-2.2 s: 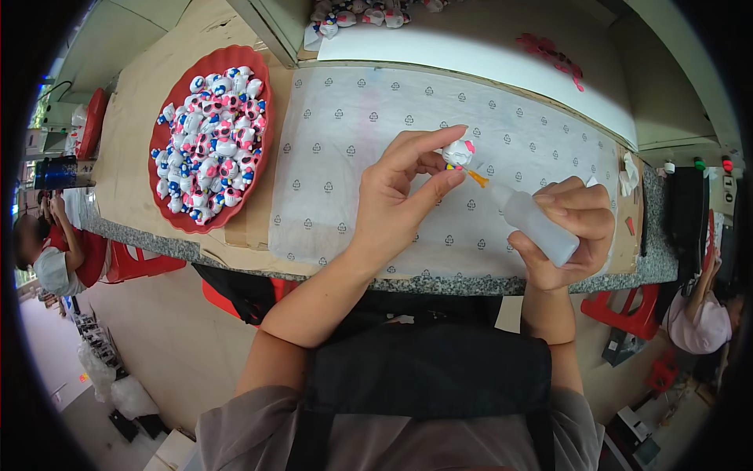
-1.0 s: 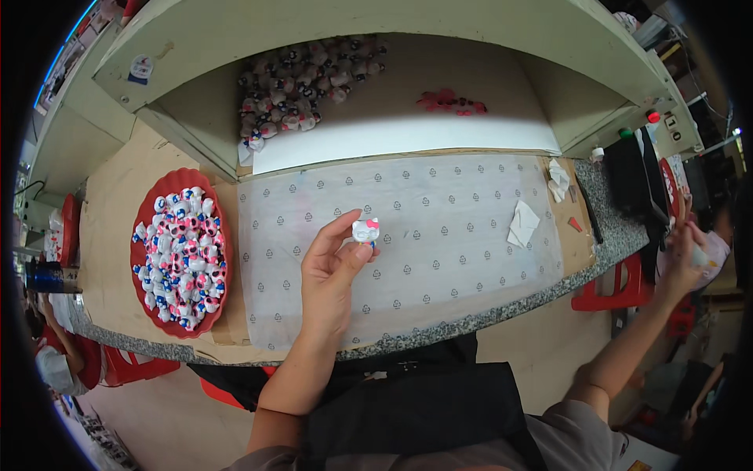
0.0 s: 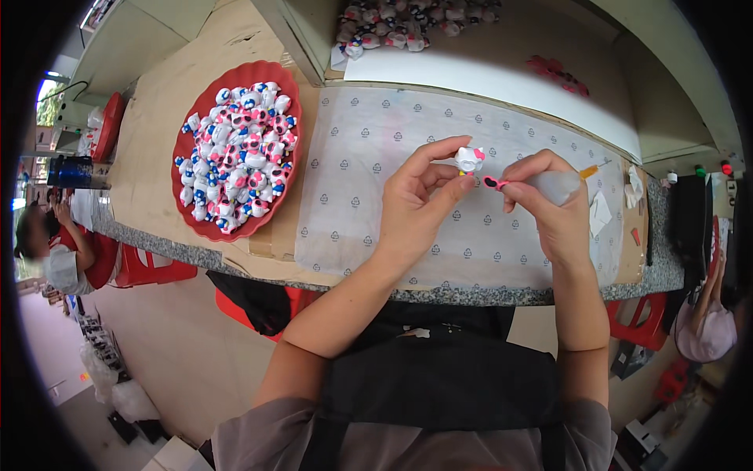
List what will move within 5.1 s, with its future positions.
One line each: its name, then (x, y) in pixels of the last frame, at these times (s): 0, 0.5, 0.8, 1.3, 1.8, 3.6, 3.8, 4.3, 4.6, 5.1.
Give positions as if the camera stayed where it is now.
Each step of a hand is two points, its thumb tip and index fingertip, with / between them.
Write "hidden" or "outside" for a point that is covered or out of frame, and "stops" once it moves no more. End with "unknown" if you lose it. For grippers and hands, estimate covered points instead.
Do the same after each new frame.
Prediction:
translucent glue bottle with orange needle tip: (554, 186) (541, 180) (535, 176) (532, 188) (532, 185) (601, 154) (578, 172) (535, 216) stops
white cat figurine with pink bow: (469, 159) (478, 173) (480, 173) (485, 188) (482, 177) hidden hidden hidden hidden hidden
white cat figurine with pink bow: hidden hidden hidden hidden hidden (475, 143) (462, 163) stops
tiny pink sunglasses: (495, 184) (481, 180) (484, 183) hidden hidden hidden hidden hidden hidden hidden
left hand: (473, 184)/(465, 140) (477, 193)/(478, 158) (477, 187)/(477, 156) (478, 195)/(483, 173) (476, 190)/(481, 164) (465, 151)/(472, 116) (465, 183)/(458, 140) (462, 187)/(454, 141) (463, 186)/(457, 144) (465, 187)/(459, 146)
right hand: (508, 187)/(513, 179) (496, 182)/(501, 178) (493, 182)/(502, 159) (485, 202)/(488, 172) (488, 189)/(486, 164) (594, 165)/(601, 133) (568, 184)/(591, 160) (500, 234)/(552, 203) stops

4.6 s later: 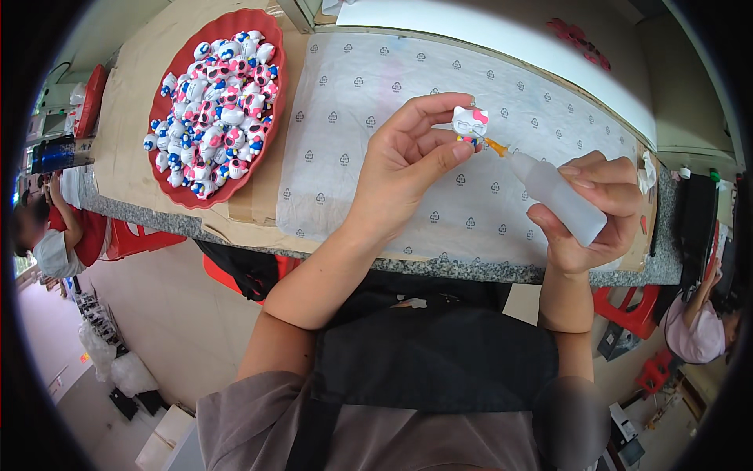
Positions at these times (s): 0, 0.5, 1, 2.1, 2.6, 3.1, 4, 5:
translucent glue bottle with orange needle tip: (555, 197) (561, 196) (555, 197) (610, 68) (593, 130) (558, 142) (544, 158) (544, 167)
white cat figurine with pink bow: (469, 124) (474, 126) (473, 129) (453, 117) (457, 118) (463, 123) (480, 142) (490, 152)
tiny pink sunglasses: hidden hidden hidden hidden (546, 97) (501, 132) (480, 152) hidden
left hand: (473, 149)/(468, 100) (475, 150)/(470, 103) (477, 159)/(474, 111) (455, 141)/(447, 95) (463, 143)/(457, 97) (466, 151)/(462, 103) (478, 163)/(480, 132) (481, 169)/(491, 137)
right hand: (512, 213)/(577, 185) (513, 209)/(581, 186) (508, 210)/(573, 185) (592, 63)/(604, 51) (558, 110)/(554, 104) (507, 142)/(510, 137) (494, 156)/(505, 144) (495, 173)/(498, 147)

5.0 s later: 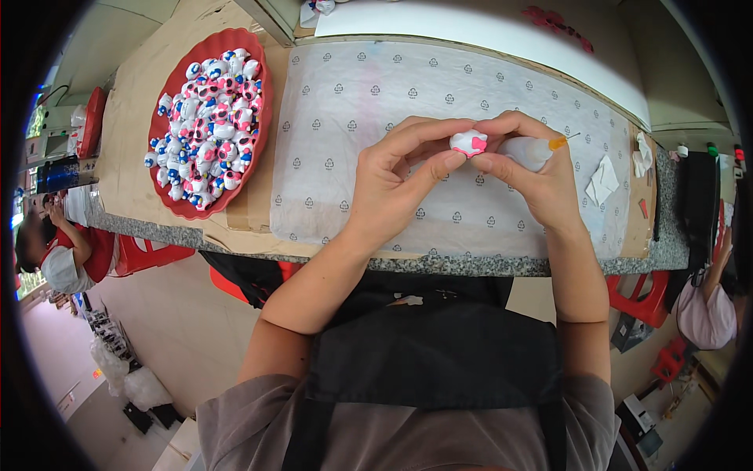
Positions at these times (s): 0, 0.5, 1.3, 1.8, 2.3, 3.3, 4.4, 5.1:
translucent glue bottle with orange needle tip: (526, 152) (522, 143) (522, 144) (541, 146) (570, 133) (559, 173) (550, 182) (543, 186)
white cat figurine with pink bow: hidden hidden hidden hidden (429, 12) (446, 112) (457, 120) (456, 125)
left hand: (461, 160)/(468, 127) (456, 151)/(465, 124) (452, 143)/(454, 120) (321, 56)/(308, 3) (439, 20)/(426, 4) (453, 140)/(442, 89) (458, 147)/(453, 95) (461, 151)/(462, 97)
right hand: (475, 163)/(477, 137) (475, 153)/(473, 133) (477, 151)/(479, 128) (499, 159)/(491, 120) (564, 157)/(564, 100) (524, 192)/(579, 159) (510, 196)/(564, 168) (505, 198)/(557, 167)

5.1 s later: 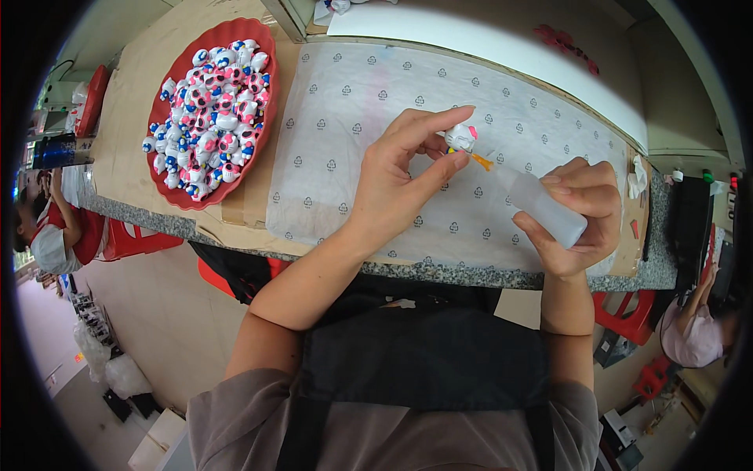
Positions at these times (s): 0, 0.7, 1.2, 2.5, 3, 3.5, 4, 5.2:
translucent glue bottle with orange needle tip: (542, 206) (593, 60) (577, 45) (541, 140) (539, 153) (553, 147) (537, 159) (528, 179)
white cat figurine with pink bow: (461, 139) (435, 112) (440, 114) (482, 159) (487, 167) (466, 140) (471, 143) (485, 163)
tiny pink sunglasses: hidden hidden hidden (492, 139) (497, 145) (502, 151) (475, 153) hidden
left hand: (464, 165)/(470, 112) (441, 136)/(432, 87) (444, 134)/(437, 86) (479, 184)/(483, 137) (481, 186)/(489, 144) (467, 160)/(465, 118) (469, 165)/(472, 127) (468, 175)/(477, 148)
right hand: (504, 215)/(557, 190) (579, 64)/(581, 46) (551, 45)/(557, 35) (505, 145)/(500, 134) (505, 169)/(499, 160) (512, 154)/(512, 147) (487, 160)/(494, 157) (488, 178)/(488, 160)

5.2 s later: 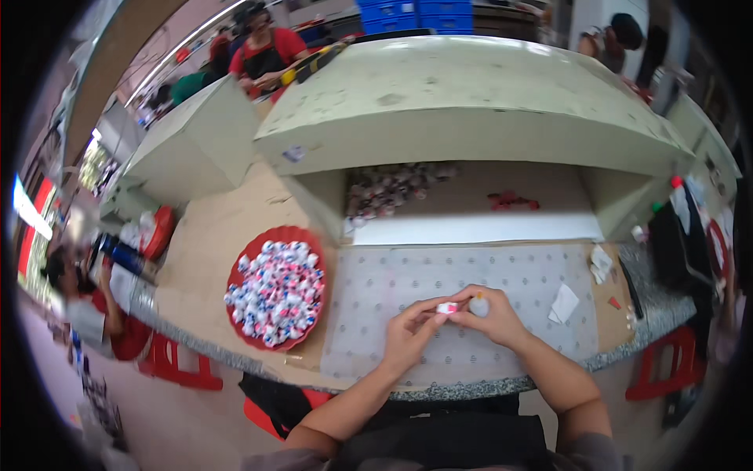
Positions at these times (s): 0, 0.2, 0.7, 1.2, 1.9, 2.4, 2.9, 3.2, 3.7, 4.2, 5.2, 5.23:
translucent glue bottle with orange needle tip: (478, 306) (438, 294) (454, 296) (471, 299) (482, 282) (495, 257) (482, 294) (476, 305) (478, 307) (476, 308) stops
white cat figurine with pink bow: (447, 307) (412, 299) (426, 306) (441, 310) hidden hidden hidden hidden hidden hidden hidden hidden
white cat figurine with pink bow: hidden hidden hidden hidden hidden (420, 257) (423, 287) (424, 288) (425, 289) stops
left hand: (438, 318)/(441, 300) (411, 308)/(413, 289) (422, 313)/(421, 296) (437, 319)/(436, 303) (401, 208)/(400, 193) (426, 267)/(426, 245) (425, 299)/(418, 273) (428, 301)/(420, 275) (429, 302)/(421, 276) (430, 303)/(425, 278) stops
right hand: (450, 316)/(449, 305) (422, 308)/(422, 294) (435, 316)/(434, 302) (447, 319)/(447, 305) (469, 295)/(467, 274) (493, 269)/(491, 241) (470, 307)/(488, 279) (460, 321)/(478, 295) (462, 320)/(478, 297) (460, 321)/(477, 298) stops

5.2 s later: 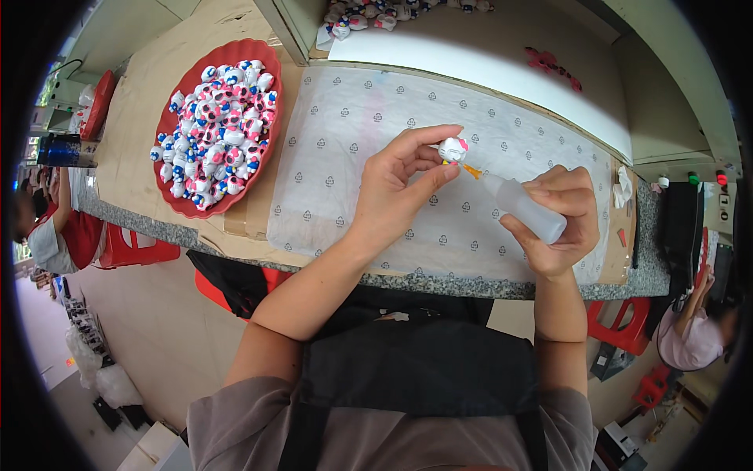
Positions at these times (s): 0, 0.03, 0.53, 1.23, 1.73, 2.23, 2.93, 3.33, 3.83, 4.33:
translucent glue bottle with orange needle tip: (526, 210) (528, 210) (579, 104) (557, 137) (534, 169) (521, 174) (522, 185) (526, 184) (525, 189) (536, 173)
white cat figurine with pink bow: (452, 151) (453, 150) (426, 129) (440, 139) (457, 148) (463, 156) (474, 176) (476, 168) (472, 182) hidden
tiny pink sunglasses: hidden hidden hidden (513, 128) (474, 163) (466, 166) hidden hidden hidden hidden
left hand: (457, 175)/(460, 133) (458, 174)/(460, 132) (430, 150)/(422, 109) (444, 159)/(438, 120) (457, 169)/(454, 130) (461, 177)/(465, 144) (464, 185)/(475, 163) (464, 181)/(475, 154) (468, 197)/(471, 181) (454, 31)/(461, 11)
right hand: (492, 218)/(535, 195) (495, 216)/(537, 193) (568, 107)/(566, 86) (524, 127)/(518, 119) (487, 168)/(494, 161) (476, 172)/(485, 165) (472, 192)/(477, 160) (477, 185)/(478, 159) (475, 195)/(473, 168) (497, 176)/(498, 138)

